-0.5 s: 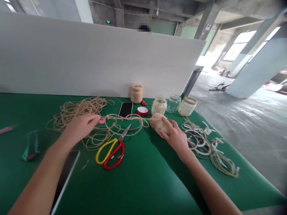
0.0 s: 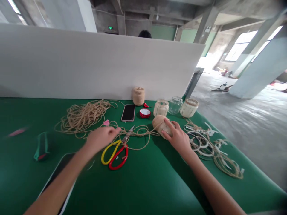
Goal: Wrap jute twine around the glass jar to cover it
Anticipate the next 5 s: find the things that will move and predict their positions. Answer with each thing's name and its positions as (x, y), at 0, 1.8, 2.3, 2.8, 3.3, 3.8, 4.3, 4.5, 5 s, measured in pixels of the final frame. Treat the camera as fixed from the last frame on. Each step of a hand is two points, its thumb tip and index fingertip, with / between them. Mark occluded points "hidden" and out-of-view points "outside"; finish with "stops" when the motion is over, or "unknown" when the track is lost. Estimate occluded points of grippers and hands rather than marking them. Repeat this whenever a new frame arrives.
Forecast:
glass jar partly wrapped in twine: (162, 125) (162, 125) (162, 125) (162, 125) (162, 125) (155, 131) (154, 135) stops
long strand of jute twine: hidden (88, 139) (85, 141) (82, 144) (87, 145) (86, 143) (85, 145) (87, 144) (89, 144)
right hand: (164, 131)/(166, 119) (164, 130)/(166, 119) (165, 130)/(166, 119) (165, 130)/(167, 118) (164, 131)/(166, 119) (158, 136)/(159, 123) (159, 138)/(164, 120) (157, 144)/(161, 121) (155, 146)/(159, 130)

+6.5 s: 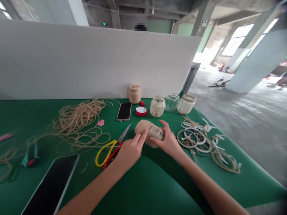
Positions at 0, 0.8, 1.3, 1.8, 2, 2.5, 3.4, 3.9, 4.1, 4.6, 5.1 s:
long strand of jute twine: (78, 146) (76, 148) (75, 147) (75, 147) (76, 149) (74, 153) (72, 155) (71, 156) (71, 156) (70, 157) (67, 158)
right hand: (152, 138)/(160, 121) (152, 144)/(156, 122) (154, 137)/(159, 121) (152, 144)/(156, 123) (151, 141)/(159, 121) (147, 147)/(156, 127) (151, 139)/(161, 122) (151, 143)/(156, 124) (150, 143)/(158, 123) (155, 133)/(162, 121) (151, 144)/(152, 127)

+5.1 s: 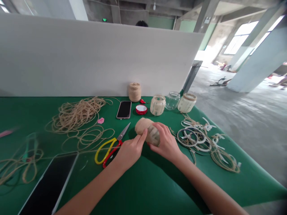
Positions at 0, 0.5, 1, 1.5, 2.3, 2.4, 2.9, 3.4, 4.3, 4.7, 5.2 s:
long strand of jute twine: (67, 155) (60, 157) (55, 158) (54, 159) (61, 160) (61, 160) (65, 159) (66, 159) (76, 156) (80, 157) (84, 157)
right hand: (151, 143)/(152, 125) (148, 143)/(155, 122) (151, 138)/(158, 122) (147, 144)/(154, 123) (151, 138)/(159, 121) (149, 143)/(158, 121) (153, 134)/(163, 119) (151, 142)/(156, 121) (152, 140)/(158, 120) (156, 132)/(161, 119) (154, 138)/(159, 119)

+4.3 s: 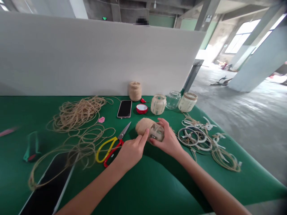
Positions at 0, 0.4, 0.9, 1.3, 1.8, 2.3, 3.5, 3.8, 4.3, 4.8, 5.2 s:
long strand of jute twine: (76, 155) (81, 156) (85, 155) (88, 156) (90, 155) (90, 155) (89, 154) (92, 154) (93, 153) (93, 150) (94, 150)
right hand: (153, 139)/(158, 119) (156, 131)/(162, 118) (154, 138)/(159, 118) (156, 131)/(162, 118) (156, 132)/(157, 124) (156, 132)/(155, 124) (152, 136)/(154, 124) (153, 134)/(154, 125) (150, 141)/(155, 126) (156, 131)/(156, 125) (150, 142)/(156, 123)

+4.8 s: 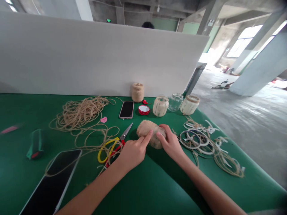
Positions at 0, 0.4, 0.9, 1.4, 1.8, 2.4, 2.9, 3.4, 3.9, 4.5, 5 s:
right hand: (159, 133)/(159, 126) (153, 143)/(159, 125) (159, 134)/(161, 124) (153, 143)/(160, 123) (160, 132)/(161, 122) (153, 145)/(154, 127) (157, 135)/(159, 125) (154, 143)/(159, 126) (157, 136)/(161, 124) (154, 143)/(157, 126) (156, 136)/(165, 123)

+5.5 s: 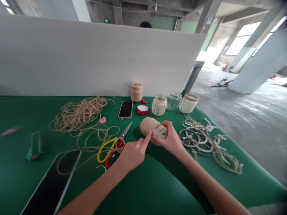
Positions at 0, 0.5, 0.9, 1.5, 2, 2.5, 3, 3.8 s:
right hand: (155, 136)/(162, 125) (152, 144)/(159, 122) (155, 134)/(162, 122) (153, 140)/(158, 125) (155, 135)/(161, 121) (154, 135)/(162, 123) (151, 142)/(161, 121) (153, 140)/(161, 121)

